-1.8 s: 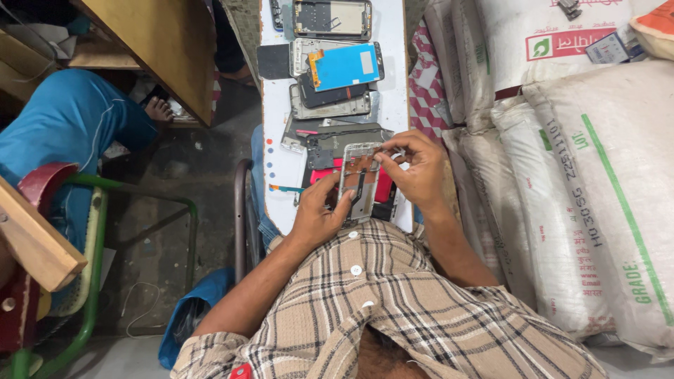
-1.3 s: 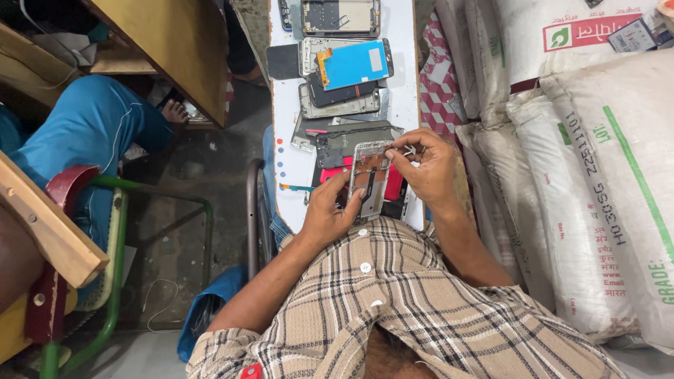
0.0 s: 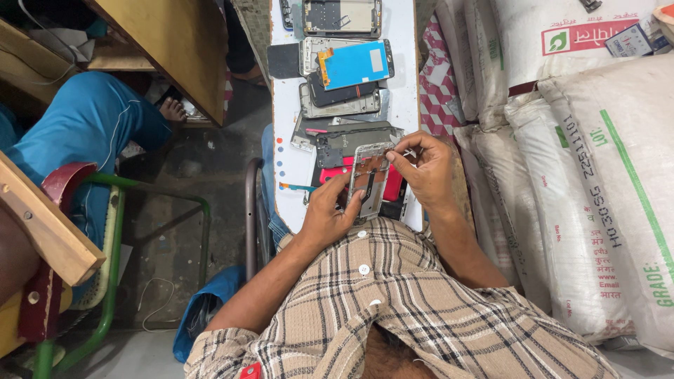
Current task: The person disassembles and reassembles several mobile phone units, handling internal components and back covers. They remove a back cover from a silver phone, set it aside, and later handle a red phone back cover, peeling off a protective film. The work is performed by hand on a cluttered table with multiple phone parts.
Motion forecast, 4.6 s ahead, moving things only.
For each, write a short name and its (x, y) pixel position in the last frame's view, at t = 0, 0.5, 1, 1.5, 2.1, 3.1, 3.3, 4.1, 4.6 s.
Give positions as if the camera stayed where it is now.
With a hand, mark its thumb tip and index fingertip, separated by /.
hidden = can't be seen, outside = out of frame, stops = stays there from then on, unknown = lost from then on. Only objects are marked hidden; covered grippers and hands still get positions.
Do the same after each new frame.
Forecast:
small thin metal blade tool: (402, 154) (404, 152) hidden hidden hidden (392, 143) stops

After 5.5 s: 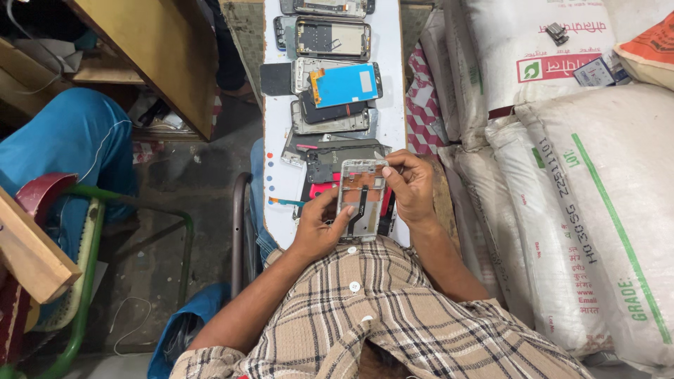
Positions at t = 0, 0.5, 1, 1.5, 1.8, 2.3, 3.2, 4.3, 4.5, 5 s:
silver phone frame: (361, 198) (361, 200) (361, 189) (338, 192) (333, 195) (351, 198) (358, 191) (364, 185) (358, 190) (358, 184)
small thin metal blade tool: hidden hidden hidden hidden (380, 169) (400, 166) (377, 148) (338, 199) (349, 176) (330, 207)
left hand: (354, 210)/(354, 191) (348, 211)/(348, 191) (354, 216)/(319, 164) (354, 217)/(312, 162) (341, 209)/(323, 157) (336, 180)/(358, 160) (341, 170)/(379, 171) (341, 169)/(368, 176) stops
right hand: (386, 170)/(384, 165) (391, 173)/(384, 166) (381, 170)/(378, 163) (372, 169)/(365, 166) (380, 167)/(377, 161) (401, 166)/(408, 157) (384, 155)/(389, 147) (346, 193)/(351, 191) (346, 187)/(351, 183) (335, 203)/(341, 199)

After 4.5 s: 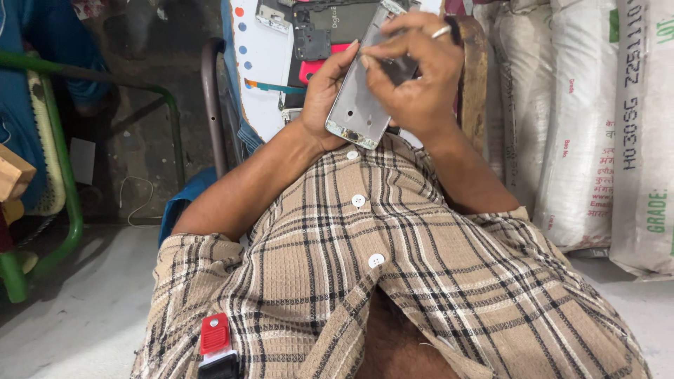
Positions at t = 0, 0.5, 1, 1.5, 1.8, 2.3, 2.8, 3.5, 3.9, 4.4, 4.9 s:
silver phone frame: (373, 76) (373, 65) (372, 75) (370, 56) (372, 65) (369, 81) (369, 79) (371, 76) (370, 77) (375, 78) (375, 87)
small thin metal blade tool: (364, 55) (333, 104) (343, 80) (366, 85) (346, 73) (348, 99) (349, 101) (348, 108) (346, 110) (357, 83) (386, 40)
left hand: (348, 42)/(386, 51) (346, 41)/(386, 49) (344, 36)/(383, 48) (343, 36)/(381, 44) (348, 33)/(388, 46) (345, 41)/(388, 53) (345, 38)/(389, 51) (344, 37)/(394, 51) (347, 36)/(403, 55) (349, 38)/(396, 52) (354, 44)/(396, 60)
right hand: (359, 73)/(367, 66) (341, 97)/(350, 92) (347, 84)/(356, 81) (359, 88)/(364, 77) (352, 86)/(350, 69) (352, 101)/(351, 92) (355, 108)/(352, 98) (353, 113)/(353, 104) (349, 115)/(352, 107) (362, 90)/(365, 79) (389, 47)/(395, 34)

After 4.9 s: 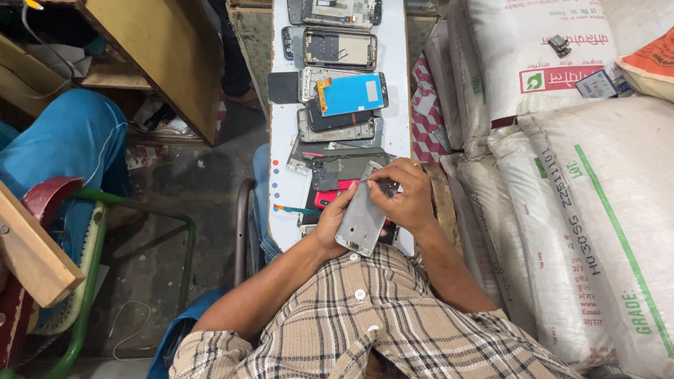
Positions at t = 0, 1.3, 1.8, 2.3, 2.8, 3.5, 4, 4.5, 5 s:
small thin metal blade tool: (370, 180) (372, 180) (394, 179) (393, 182) (391, 183) (390, 180) (393, 178) (398, 176) (397, 172)
left hand: (350, 182)/(380, 191) (352, 185)/(382, 192) (346, 181)/(383, 184) (347, 182)/(383, 187) (345, 182)/(382, 187) (328, 171)/(381, 181) (316, 161)/(371, 155) (310, 164)/(361, 156) (316, 169)/(362, 160)
right hand: (372, 184)/(375, 177) (374, 186)/(376, 178) (396, 181)/(399, 177) (394, 183)/(396, 179) (393, 184)/(396, 180) (394, 180)/(397, 176) (398, 181)/(401, 177) (401, 176)/(402, 170) (400, 172)/(401, 166)

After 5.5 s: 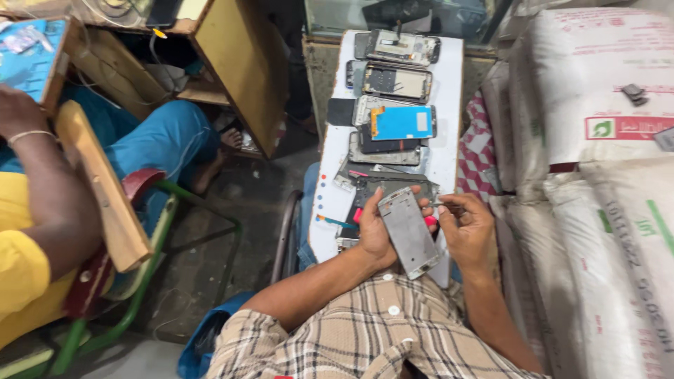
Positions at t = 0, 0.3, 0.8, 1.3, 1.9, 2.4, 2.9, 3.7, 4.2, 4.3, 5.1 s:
small thin metal blade tool: (438, 203) (435, 201) (424, 192) (418, 191) (420, 186) (407, 198) (405, 195) (391, 212) (400, 224) (402, 229) (409, 252)
left hand: (377, 187)/(417, 186) (374, 183)/(416, 182) (385, 189)/(424, 186) (387, 186)/(426, 187) (389, 189)/(423, 189) (389, 189)/(428, 191) (390, 189)/(426, 191) (397, 193)/(434, 195) (396, 191)/(434, 193) (395, 190)/(433, 192) (380, 183)/(423, 189)
right hand: (442, 206)/(444, 195) (437, 199)/(438, 192) (427, 193)/(434, 188) (420, 193)/(426, 191) (418, 190)/(427, 189) (409, 201)/(417, 198) (408, 197)/(413, 194) (393, 215)/(396, 212) (404, 227)/(408, 226) (405, 233)/(410, 231) (414, 256)/(417, 253)

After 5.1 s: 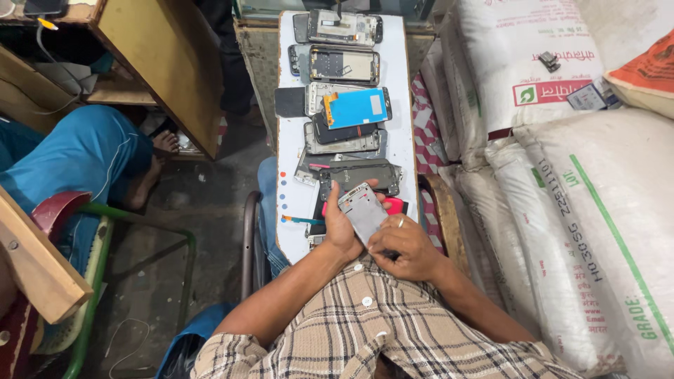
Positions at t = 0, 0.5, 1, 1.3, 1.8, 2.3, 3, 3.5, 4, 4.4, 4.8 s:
silver phone frame: (369, 222) (367, 221) (367, 222) (367, 222) (367, 210) (393, 205) (386, 207) (390, 207) (388, 204) stops
small thin metal blade tool: (370, 251) (410, 203) (411, 202) (399, 199) hidden hidden hidden hidden hidden hidden hidden
left hand: (331, 183)/(375, 183) (313, 185)/(365, 176) (316, 184)/(368, 177) (317, 184)/(366, 175) (309, 187)/(340, 170) (370, 208)/(352, 172) (375, 206)/(366, 195) (372, 215)/(366, 183) (365, 211)/(360, 185) (368, 213)/(362, 185) (366, 207)/(362, 190)
right hand: (374, 254)/(377, 251) (405, 205)/(411, 200) (403, 202)/(403, 197) (404, 200)/(402, 194) (384, 239)/(388, 211) (404, 216)/(404, 207) (394, 210)/(396, 207) (398, 209)/(400, 204) (401, 208)/(405, 201) (396, 206)/(398, 200) (393, 208)/(396, 204)

